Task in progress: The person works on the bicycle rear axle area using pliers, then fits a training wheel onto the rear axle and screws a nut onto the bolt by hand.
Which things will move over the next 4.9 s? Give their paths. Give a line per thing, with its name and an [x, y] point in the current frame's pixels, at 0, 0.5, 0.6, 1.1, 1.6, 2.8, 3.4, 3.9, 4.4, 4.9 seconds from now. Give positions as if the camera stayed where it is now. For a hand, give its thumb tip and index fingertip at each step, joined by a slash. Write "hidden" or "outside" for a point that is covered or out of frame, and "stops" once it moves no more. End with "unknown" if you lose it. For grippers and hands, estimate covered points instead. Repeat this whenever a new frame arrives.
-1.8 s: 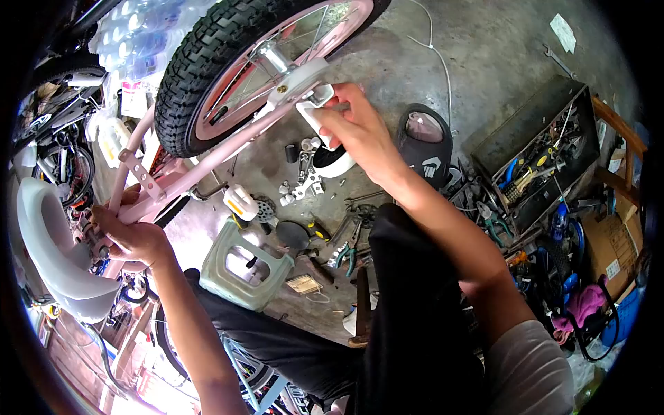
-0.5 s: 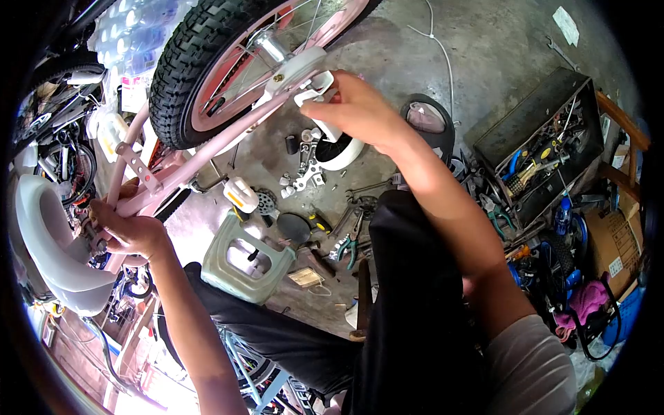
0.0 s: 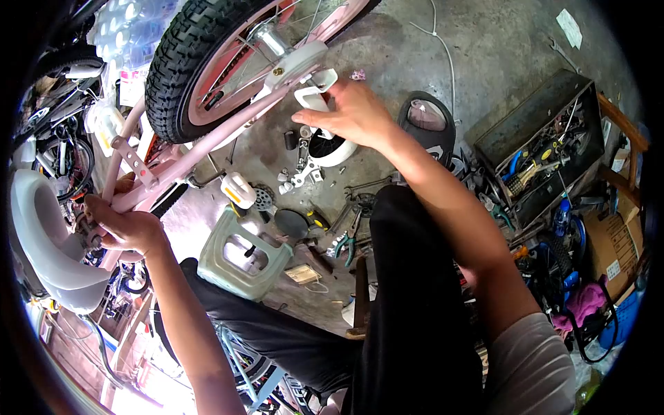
white training wheel with arm: [328, 130] [383, 89] [380, 81] stops
pink child's bicycle: [203, 148] [202, 149] [201, 149] [194, 153] [211, 138] [205, 138] [206, 137] stops
small metal axle bracket: hidden hidden hidden [304, 166] [306, 147] [310, 89] [306, 92] [306, 88] [299, 83] [296, 80]
right hand: [302, 117]/[323, 102] [378, 55]/[398, 69] [384, 50]/[412, 62] [320, 183]/[312, 174] [303, 158]/[306, 152] [319, 100]/[331, 84] [323, 99]/[326, 86] [314, 103]/[323, 88] [314, 90]/[320, 107] [311, 89]/[311, 92]

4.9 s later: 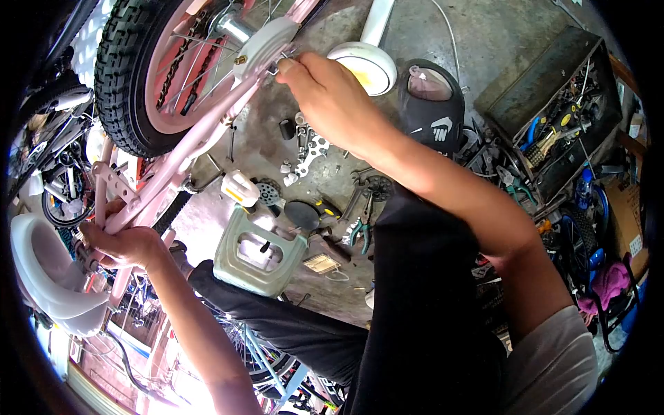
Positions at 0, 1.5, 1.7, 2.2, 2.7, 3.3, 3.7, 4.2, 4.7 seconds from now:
white training wheel with arm: [367, 50] [373, 50] [374, 50] [373, 50] [334, 103] [332, 91] [330, 90] [320, 82] [339, 96]
right hand: [284, 72]/[290, 76] [361, 20]/[372, 36] [360, 19]/[373, 36] [361, 21]/[375, 31] [325, 112]/[341, 96] [327, 104]/[349, 90] [327, 102]/[347, 88] [316, 92]/[336, 80] [312, 105]/[336, 85]

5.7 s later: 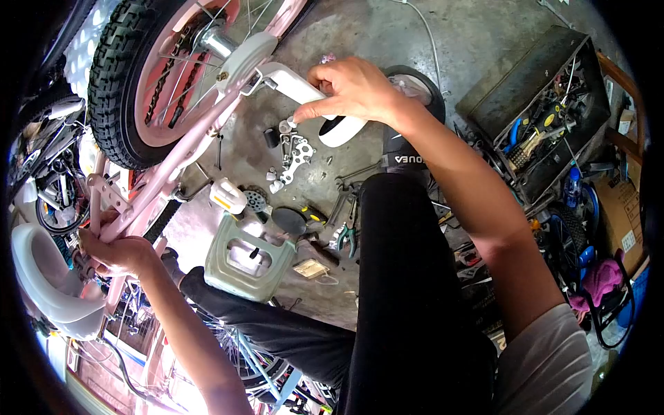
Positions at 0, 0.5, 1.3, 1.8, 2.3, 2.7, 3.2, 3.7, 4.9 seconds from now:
white training wheel with arm: [320, 104] [323, 108] [321, 120] stops
pink child's bicycle: [185, 150] [185, 149] [176, 147] [176, 147] [177, 149] [172, 146] stops
right hand: [299, 121]/[321, 92] [283, 95]/[299, 79] [280, 99]/[304, 92] [281, 100]/[312, 97] [280, 96]/[310, 91] [277, 95]/[306, 93] [279, 98]/[307, 94] [281, 98]/[308, 96] [276, 95]/[301, 91]

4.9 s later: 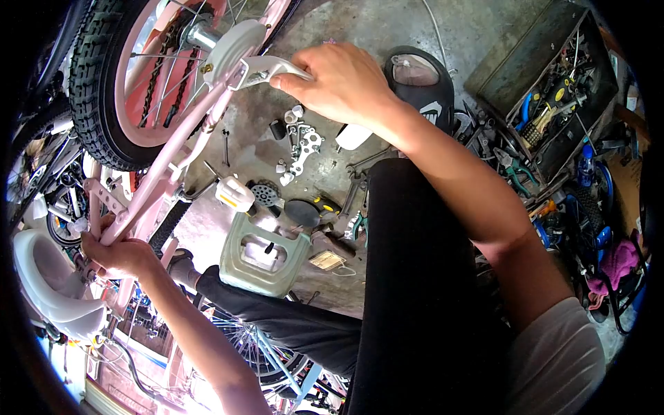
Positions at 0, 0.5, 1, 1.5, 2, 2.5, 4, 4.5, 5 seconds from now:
white training wheel with arm: [326, 106] [327, 112] [328, 108] [314, 94] [313, 93] [308, 92] stops
right hand: [276, 83]/[302, 78] [281, 88]/[309, 87] [280, 86]/[306, 81] [271, 75]/[293, 68] [272, 77]/[294, 74] [327, 40]/[330, 28] [259, 88]/[284, 69] [267, 72]/[269, 91] [264, 78]/[274, 87]

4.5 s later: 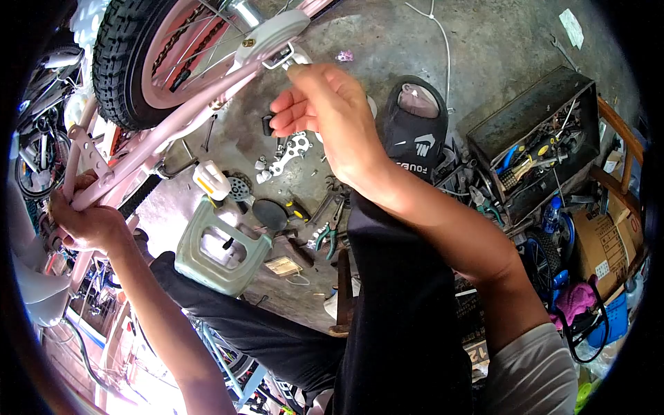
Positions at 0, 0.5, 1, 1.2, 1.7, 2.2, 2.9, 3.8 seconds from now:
right hand: [299, 65]/[290, 84] [293, 70]/[295, 82] [315, 87]/[292, 89] [272, 130]/[253, 136] [294, 104]/[283, 87] [254, 160]/[242, 167] [297, 65]/[281, 81] [293, 61]/[287, 76]

